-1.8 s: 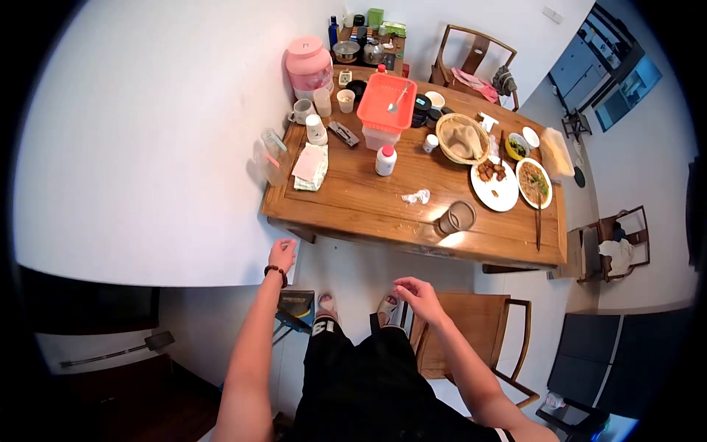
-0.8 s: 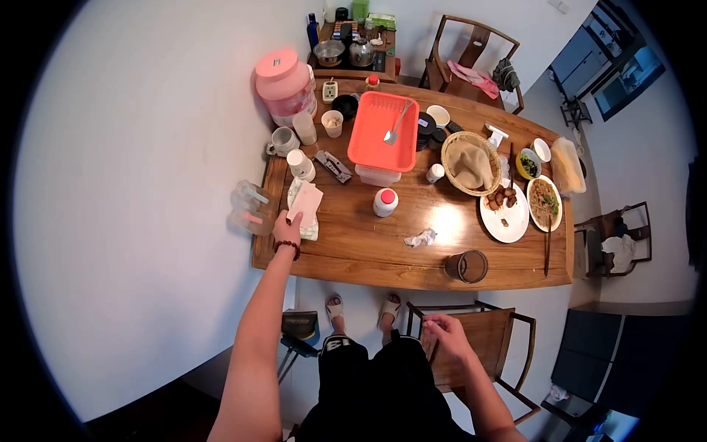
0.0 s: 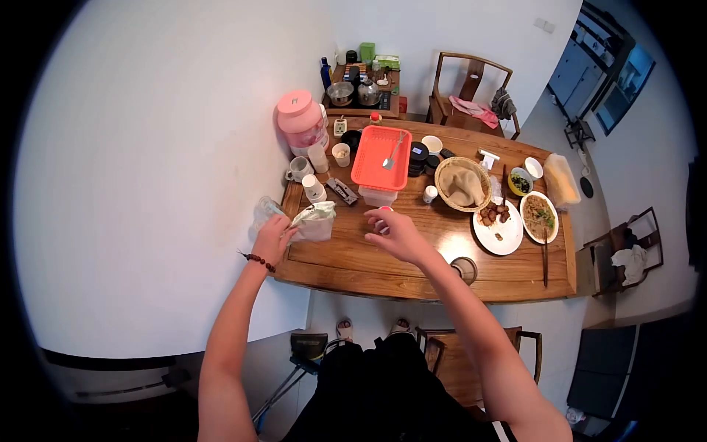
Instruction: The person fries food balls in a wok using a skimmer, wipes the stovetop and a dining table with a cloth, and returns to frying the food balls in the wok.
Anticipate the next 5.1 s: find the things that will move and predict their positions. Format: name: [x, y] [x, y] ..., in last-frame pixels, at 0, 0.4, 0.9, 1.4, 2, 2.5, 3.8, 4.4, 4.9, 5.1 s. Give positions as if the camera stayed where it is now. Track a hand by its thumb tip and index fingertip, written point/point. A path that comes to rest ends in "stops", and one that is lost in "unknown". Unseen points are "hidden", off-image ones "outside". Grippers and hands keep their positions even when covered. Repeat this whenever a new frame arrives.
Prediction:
folded patterned cloth with pink pad: [314, 222] [387, 225] [518, 290] [504, 281] stops
crumpled white tissue: [418, 252] [418, 252] [418, 252] [418, 252] [418, 250] [343, 210] [340, 240] [374, 240] [398, 260] [418, 245]
left hand: [294, 227]/[287, 223] [369, 228]/[362, 225] [515, 285]/[509, 273] [483, 313]/[484, 304] [416, 255]/[418, 250] [339, 209]/[342, 204] [337, 245]/[341, 240] [373, 248]/[379, 242] [390, 268]/[399, 264] [411, 253]/[418, 249]
right hand: [370, 232]/[369, 212] [407, 245]/[423, 194] [533, 291]/[539, 285] [522, 284]/[530, 281] [430, 303]/[430, 302] [417, 313]/[417, 313] [416, 322]/[417, 323] [416, 315]/[416, 314] [425, 320]/[425, 320] [430, 322]/[430, 322]

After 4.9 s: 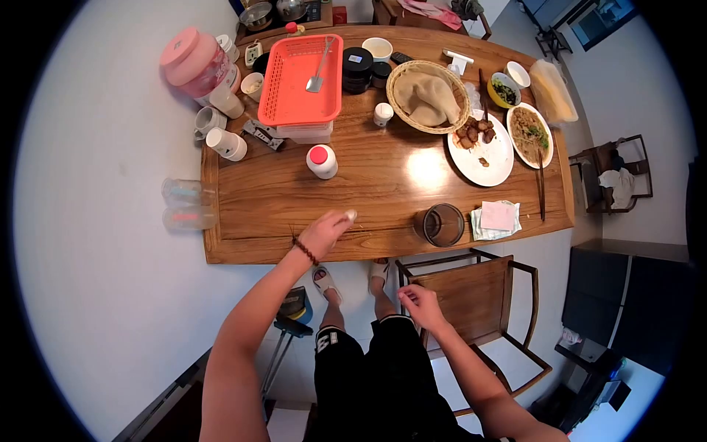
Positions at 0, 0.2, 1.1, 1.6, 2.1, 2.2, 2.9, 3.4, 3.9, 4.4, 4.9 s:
crumpled white tissue: [351, 215] [376, 189] [283, 214] [304, 247] [416, 350] [463, 398] outside [608, 385] [644, 294] [635, 198] hidden
left hand: [342, 231]/[353, 223] [367, 204]/[376, 197] [276, 224]/[282, 222] [297, 247]/[304, 242] [410, 354]/[414, 346] [457, 401]/[463, 394] outside/[536, 441] [606, 381]/[604, 378] [641, 291]/[638, 287] [637, 193]/[633, 193] [609, 112]/[605, 113]
right hand: [401, 292]/[401, 289] [407, 294]/[407, 291] [363, 314]/[365, 311] [391, 353]/[394, 347] [455, 414]/[465, 402] [475, 439]/[496, 425] outside [606, 387]/[610, 382] [643, 297]/[645, 289] [635, 208]/[636, 201] [616, 134]/[613, 132]

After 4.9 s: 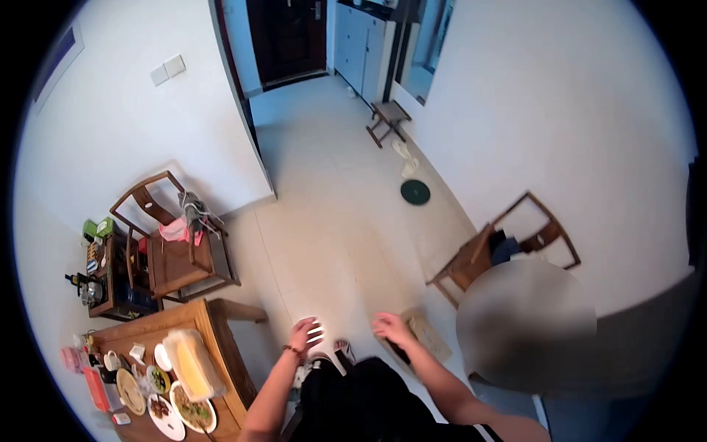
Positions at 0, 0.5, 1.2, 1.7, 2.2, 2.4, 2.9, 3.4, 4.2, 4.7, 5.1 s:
left hand: [312, 316]/[316, 314] [282, 157]/[286, 158] [275, 67]/[277, 70] [272, 38]/[274, 40] [243, 42]/[244, 44] [237, 45]/[238, 47] [211, 49]/[211, 51] [188, 64]/[188, 67] [142, 100]/[143, 103] [135, 107]/[136, 109] [139, 94]/[138, 97]
right hand: [378, 317]/[377, 311] [322, 142]/[320, 142] [301, 48]/[299, 50] [297, 29]/[296, 31] [256, 28]/[255, 31] [243, 30]/[241, 32] [215, 41]/[215, 44] [180, 61]/[180, 64] [135, 113]/[135, 115] [134, 121]/[134, 122] [132, 105]/[132, 105]

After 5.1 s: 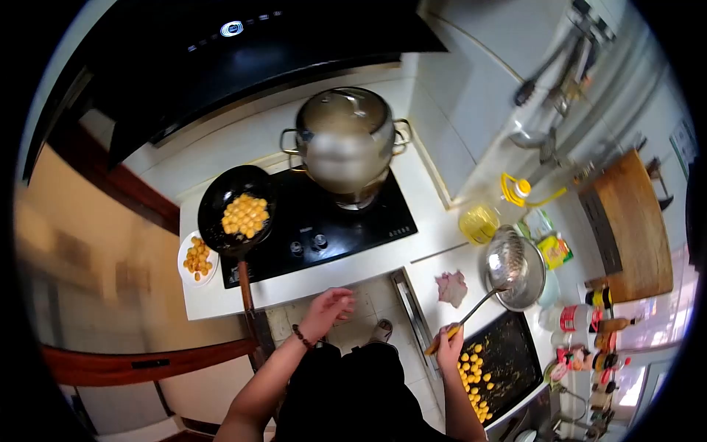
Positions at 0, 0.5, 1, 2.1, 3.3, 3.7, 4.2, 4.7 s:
metal skimmer with wooden handle: [490, 294] [270, 221] [264, 201] [244, 203] [227, 190] [240, 197] [253, 214] [248, 177]
batch of golden frying food balls: [244, 215] [244, 215] [244, 215] [233, 220] [239, 221] [235, 227] [233, 224] [231, 213]
left hand: [344, 297]/[349, 291] [214, 287]/[220, 285] [212, 277]/[218, 275] [207, 265]/[214, 265] [215, 272]/[221, 272] [219, 272]/[225, 272] stops
right hand: [443, 328]/[447, 329] [276, 284]/[285, 287] [265, 227]/[271, 233] [243, 229]/[247, 235] [239, 187]/[244, 185] [252, 193]/[258, 189] [266, 208]/[273, 205] [254, 198]/[262, 198]

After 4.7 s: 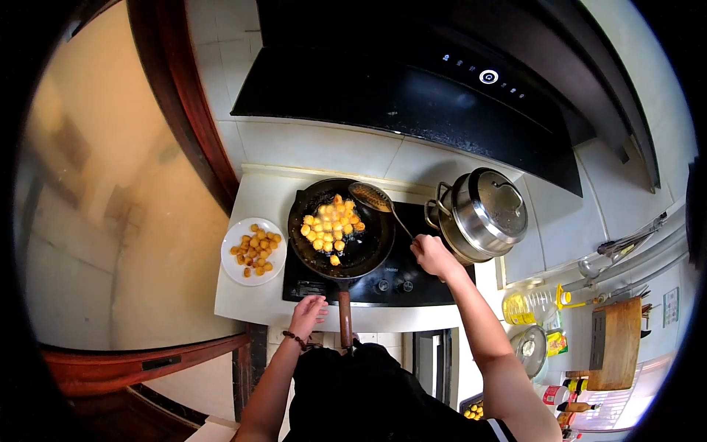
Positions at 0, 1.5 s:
metal skimmer with wooden handle: [392, 211] [354, 245]
batch of golden frying food balls: [331, 227] [318, 241]
right hand: [412, 245]/[417, 246] [374, 261]/[363, 265]

